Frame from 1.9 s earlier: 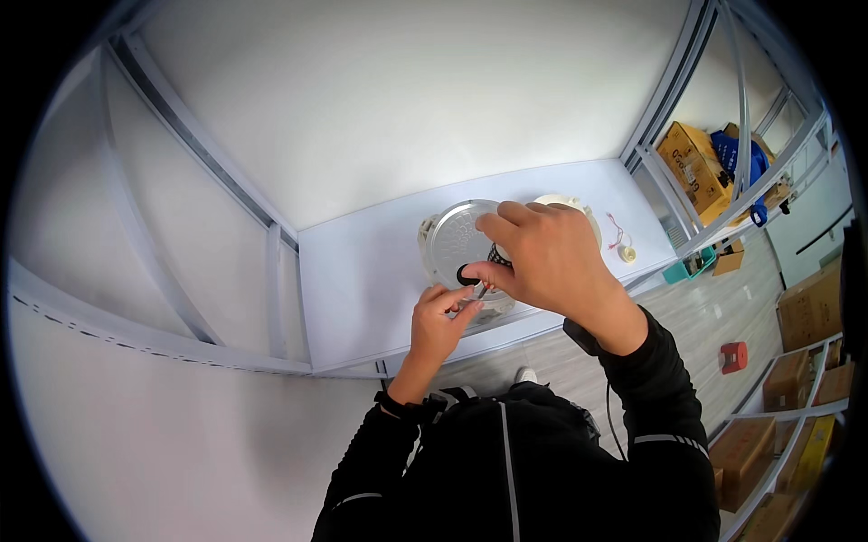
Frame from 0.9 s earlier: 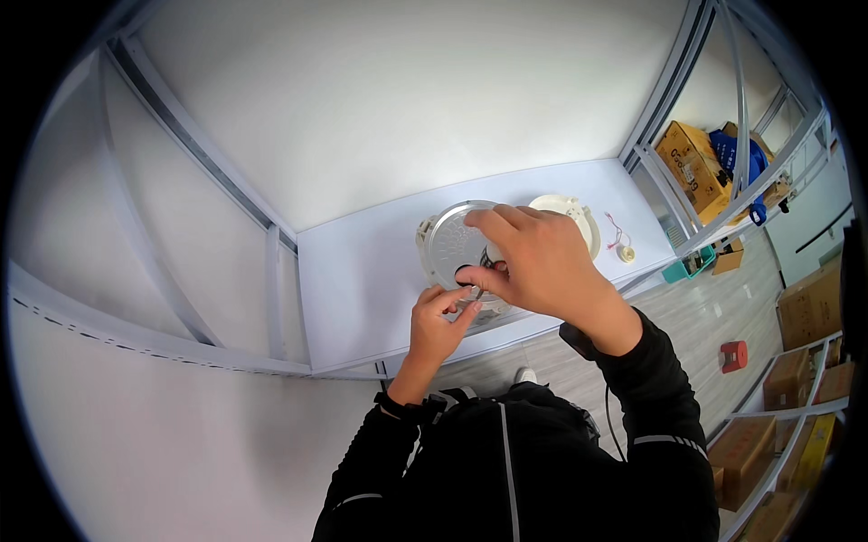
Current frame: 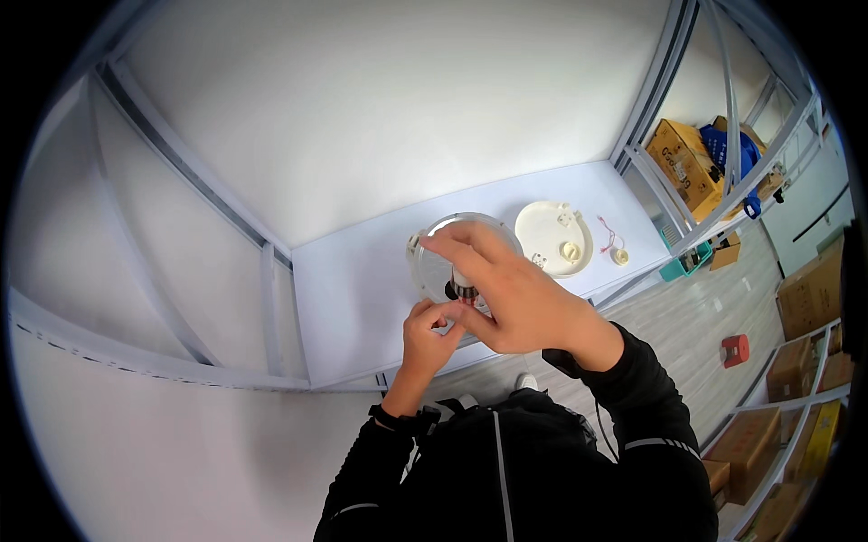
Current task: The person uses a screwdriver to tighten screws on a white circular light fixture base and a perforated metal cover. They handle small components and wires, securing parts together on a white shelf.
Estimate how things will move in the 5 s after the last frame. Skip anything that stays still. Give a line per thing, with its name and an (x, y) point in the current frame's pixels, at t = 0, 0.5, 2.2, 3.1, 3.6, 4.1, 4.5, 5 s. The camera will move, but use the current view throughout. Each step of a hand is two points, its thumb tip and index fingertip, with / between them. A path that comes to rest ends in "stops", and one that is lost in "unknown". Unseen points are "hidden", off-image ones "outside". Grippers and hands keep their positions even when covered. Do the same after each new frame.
red and black screwdriver: (462, 287) (465, 294) (582, 259) (618, 288) (615, 277) (590, 271) (583, 274) (591, 282)
left hand: (466, 319)/(459, 307) (463, 317)/(459, 305) (474, 303)/(469, 298) (465, 297)/(462, 292) (477, 283)/(485, 273) (551, 266)/(552, 256) (533, 305)/(533, 292) (542, 305)/(537, 298)
right hand: (445, 311)/(427, 246) (450, 300)/(429, 243) (570, 263)/(586, 217) (615, 282)/(624, 252) (607, 283)/(605, 258) (590, 276)/(578, 255) (584, 279)/(571, 263) (592, 288)/(576, 276)

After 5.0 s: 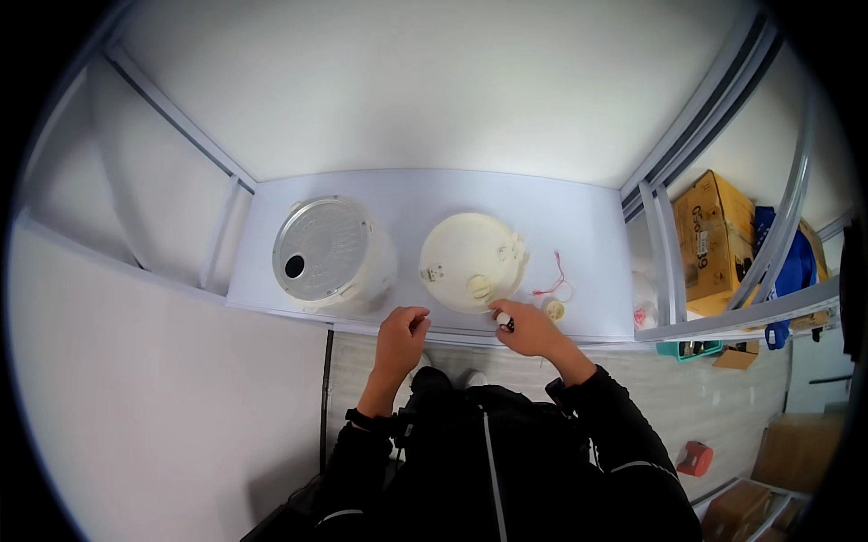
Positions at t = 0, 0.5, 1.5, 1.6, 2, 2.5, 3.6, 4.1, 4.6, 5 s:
red and black screwdriver: (506, 322) (502, 344) (490, 351) (490, 351) (486, 350) (487, 349) (493, 344) stops
round cream plastic lid: (472, 262) (476, 276) stops
left hand: (426, 321)/(424, 312) (456, 311)/(454, 309) (500, 287)/(499, 279) (500, 287)/(499, 279) (500, 290)/(500, 284) (499, 291)/(501, 287) (500, 287)/(498, 278) stops
right hand: (501, 330)/(491, 308) (500, 351)/(485, 325) (491, 362)/(475, 338) (490, 362)/(475, 338) (489, 361)/(471, 336) (488, 359)/(473, 336) (492, 355)/(478, 330) stops

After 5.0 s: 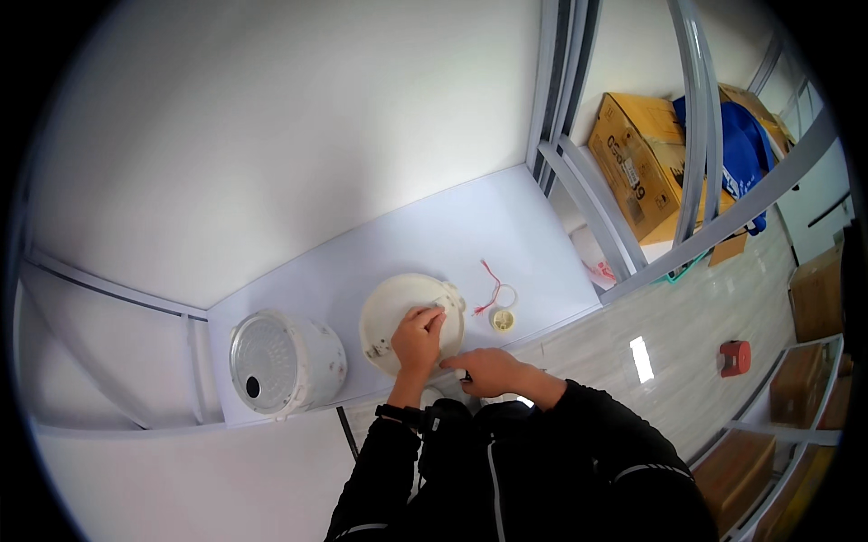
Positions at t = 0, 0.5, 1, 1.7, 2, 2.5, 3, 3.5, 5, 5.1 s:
red and black screwdriver: (462, 375) (457, 376) (454, 377) (509, 299) (474, 297) (464, 301) (457, 303) (458, 302) (443, 300) (447, 302)
right hand: (466, 384)/(443, 368) (462, 385)/(439, 369) (460, 386)/(438, 369) (484, 298)/(495, 276) (465, 305)/(477, 281) (455, 311)/(467, 286) (454, 310)/(461, 286) (455, 309)/(460, 287) (448, 298)/(451, 280) (450, 299)/(467, 285)

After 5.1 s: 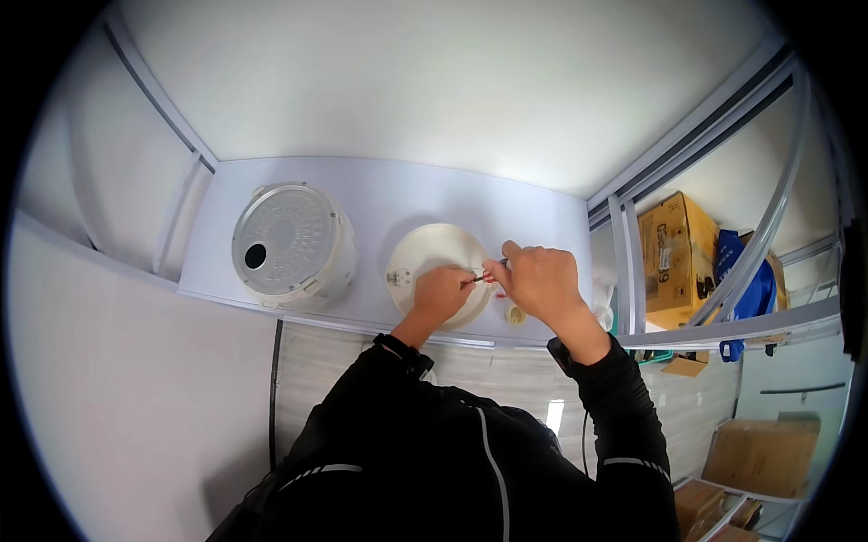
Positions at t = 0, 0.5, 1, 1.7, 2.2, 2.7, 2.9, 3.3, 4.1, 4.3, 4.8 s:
right hand: (499, 272)/(519, 268) (510, 280)/(519, 266) (504, 274)/(515, 255) (502, 268)/(517, 246) (502, 270)/(518, 247) (503, 279)/(514, 254) (497, 276)/(509, 253) (491, 283)/(506, 257) (503, 276)/(518, 262) (503, 271)/(520, 263) (507, 263)/(520, 255)

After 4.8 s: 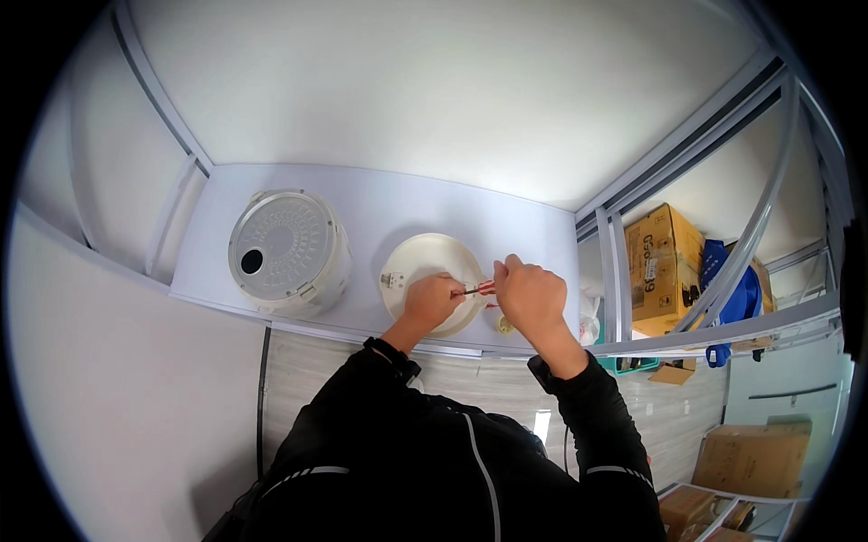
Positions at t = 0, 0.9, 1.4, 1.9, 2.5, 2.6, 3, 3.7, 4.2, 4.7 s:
red and black screwdriver: (488, 286) (510, 296) (547, 292) (550, 276) (511, 294) (512, 295) (503, 257) stops
translucent sealing ring: hidden hidden hidden hidden (511, 305) (511, 305) (514, 298) (519, 288) (462, 285) (445, 295)
left hand: (462, 298)/(460, 293) (461, 296)/(460, 291) (459, 296)/(459, 288) (438, 303)/(437, 287) (383, 304)/(366, 277) (382, 303)/(366, 278) (397, 304)/(396, 295) (422, 309)/(423, 291) (451, 293)/(449, 273) (433, 293)/(431, 287)
right hand: (496, 272)/(509, 265) (492, 294)/(508, 282) (492, 287)/(507, 274) (515, 283)/(529, 279) (463, 312)/(479, 299) (465, 311)/(479, 299) (520, 304)/(525, 298) (532, 292)/(533, 293) (476, 291)/(477, 282) (457, 293)/(458, 287)

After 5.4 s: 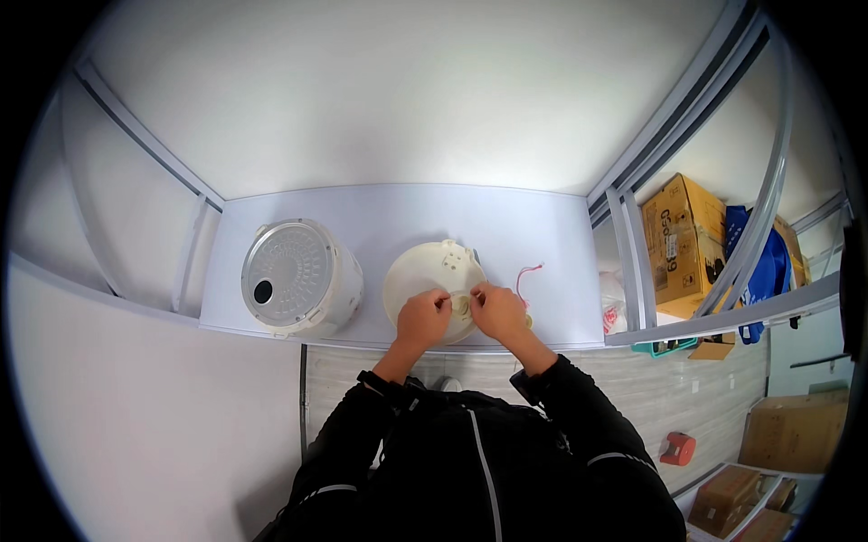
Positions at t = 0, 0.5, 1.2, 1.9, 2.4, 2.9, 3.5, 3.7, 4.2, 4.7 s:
left hand: (449, 301)/(447, 298) (449, 304)/(448, 299) (450, 299)/(446, 299) (450, 305)/(452, 301) (448, 314)/(449, 298) (445, 324)/(449, 299) (437, 312)/(444, 300) (437, 312)/(443, 302) (438, 311)/(441, 299) (395, 298)/(386, 277)
right hand: (474, 301)/(475, 297) (471, 301)/(474, 299) (468, 298)/(472, 297) (466, 306)/(469, 302) (456, 324)/(459, 306) (459, 322)/(459, 309) (463, 318)/(464, 318) (463, 319)/(464, 320) (501, 305)/(503, 303) (516, 335)/(521, 309)

